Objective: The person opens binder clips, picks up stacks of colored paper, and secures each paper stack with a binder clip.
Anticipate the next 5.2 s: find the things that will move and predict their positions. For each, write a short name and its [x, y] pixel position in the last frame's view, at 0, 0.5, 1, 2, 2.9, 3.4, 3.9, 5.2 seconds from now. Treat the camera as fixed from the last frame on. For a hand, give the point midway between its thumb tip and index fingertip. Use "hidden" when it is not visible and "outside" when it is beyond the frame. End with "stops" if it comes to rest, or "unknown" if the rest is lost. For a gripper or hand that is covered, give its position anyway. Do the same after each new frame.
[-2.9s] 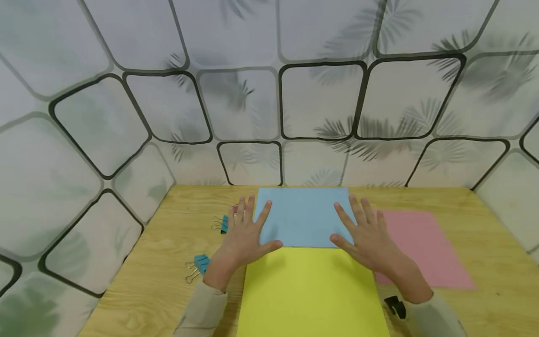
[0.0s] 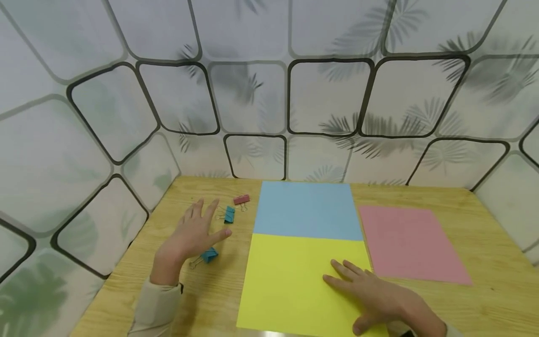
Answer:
large blue binder clip: [209, 256] [209, 256] [209, 256] [209, 256] [211, 253] [210, 252] [212, 244] [215, 207]

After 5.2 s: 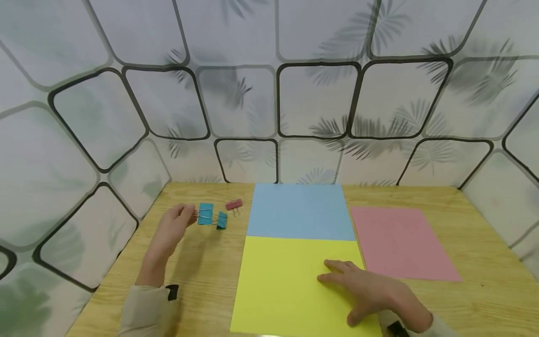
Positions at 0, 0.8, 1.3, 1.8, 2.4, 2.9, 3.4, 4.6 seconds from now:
large blue binder clip: [205, 213] [193, 198] [203, 188] [203, 186] [199, 183] [196, 181] [194, 178] [202, 190]
left hand: [196, 208] [188, 195] [189, 196] [189, 195] [193, 193] [188, 195] [195, 190] [211, 199]
right hand: [331, 302] [330, 294] [330, 295] [331, 293] [334, 290] [335, 279] [338, 274] [340, 269]

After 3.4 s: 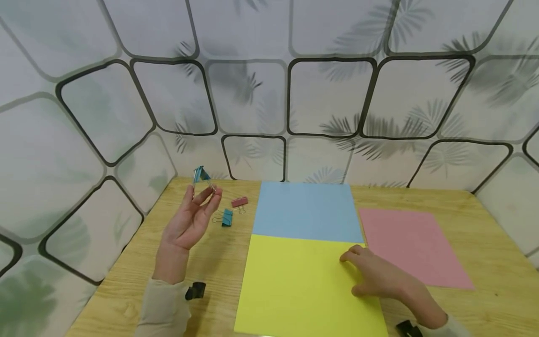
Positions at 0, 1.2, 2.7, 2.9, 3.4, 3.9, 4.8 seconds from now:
large blue binder clip: [201, 174] [209, 187] [211, 189] [209, 188] [206, 187] [206, 187] [213, 189]
yellow paper stack: [307, 283] [307, 283] [309, 284] [309, 284] [309, 285] [311, 290] [320, 267]
left hand: [202, 187] [218, 197] [220, 197] [220, 197] [216, 195] [216, 195] [221, 198]
right hand: [345, 276] [347, 272] [352, 262] [353, 263] [353, 260] [355, 253] [362, 233]

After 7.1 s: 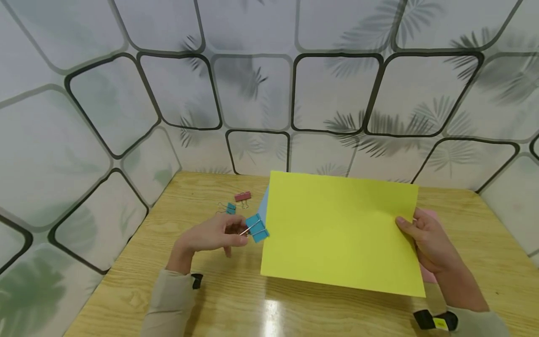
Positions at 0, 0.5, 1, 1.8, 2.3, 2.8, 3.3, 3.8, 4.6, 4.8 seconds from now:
large blue binder clip: [256, 227] [251, 189] [260, 184] [253, 178] [255, 181] [259, 186] [263, 193] stops
yellow paper stack: hidden hidden [353, 190] [348, 187] [350, 190] [352, 190] [351, 197] [349, 199] [345, 203] [345, 203]
left hand: [247, 236] [242, 193] [249, 183] [242, 177] [245, 181] [248, 185] [251, 191] stops

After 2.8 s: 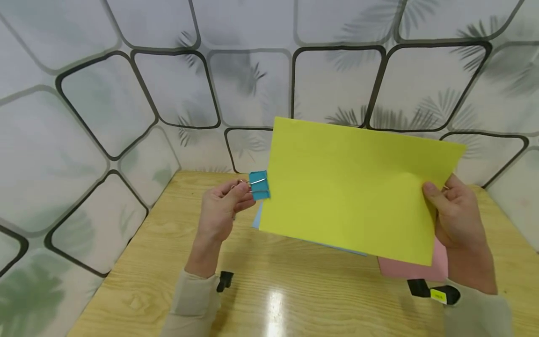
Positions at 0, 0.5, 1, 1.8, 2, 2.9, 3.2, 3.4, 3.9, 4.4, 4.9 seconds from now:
large blue binder clip: [259, 185] [263, 193] [263, 193] [265, 195] [266, 195] [263, 193] [262, 192] [262, 192] [263, 193] [264, 194] [257, 194]
yellow paper stack: [355, 188] [355, 195] [352, 198] [348, 202] [348, 202] [342, 202] [339, 201] [339, 201] [340, 202] [340, 202] [335, 202]
right hand: [423, 175] [420, 177] [415, 178] [410, 179] [408, 179] [402, 180] stops

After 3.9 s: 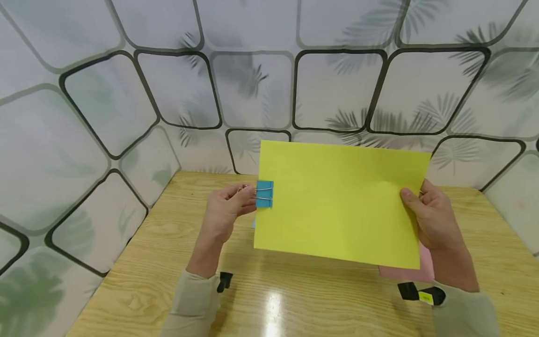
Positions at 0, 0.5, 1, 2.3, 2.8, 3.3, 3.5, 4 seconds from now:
large blue binder clip: [264, 194] [265, 195] [258, 195] [254, 201] [255, 205] [258, 208] stops
yellow paper stack: [340, 203] [341, 203] [335, 203] [329, 212] [328, 216] [332, 219] stops
left hand: [253, 189] [253, 188] [246, 187] [243, 196] [244, 201] [246, 204] stops
right hand: [399, 182] [400, 183] [398, 182] [388, 209] [387, 214] [392, 215] stops

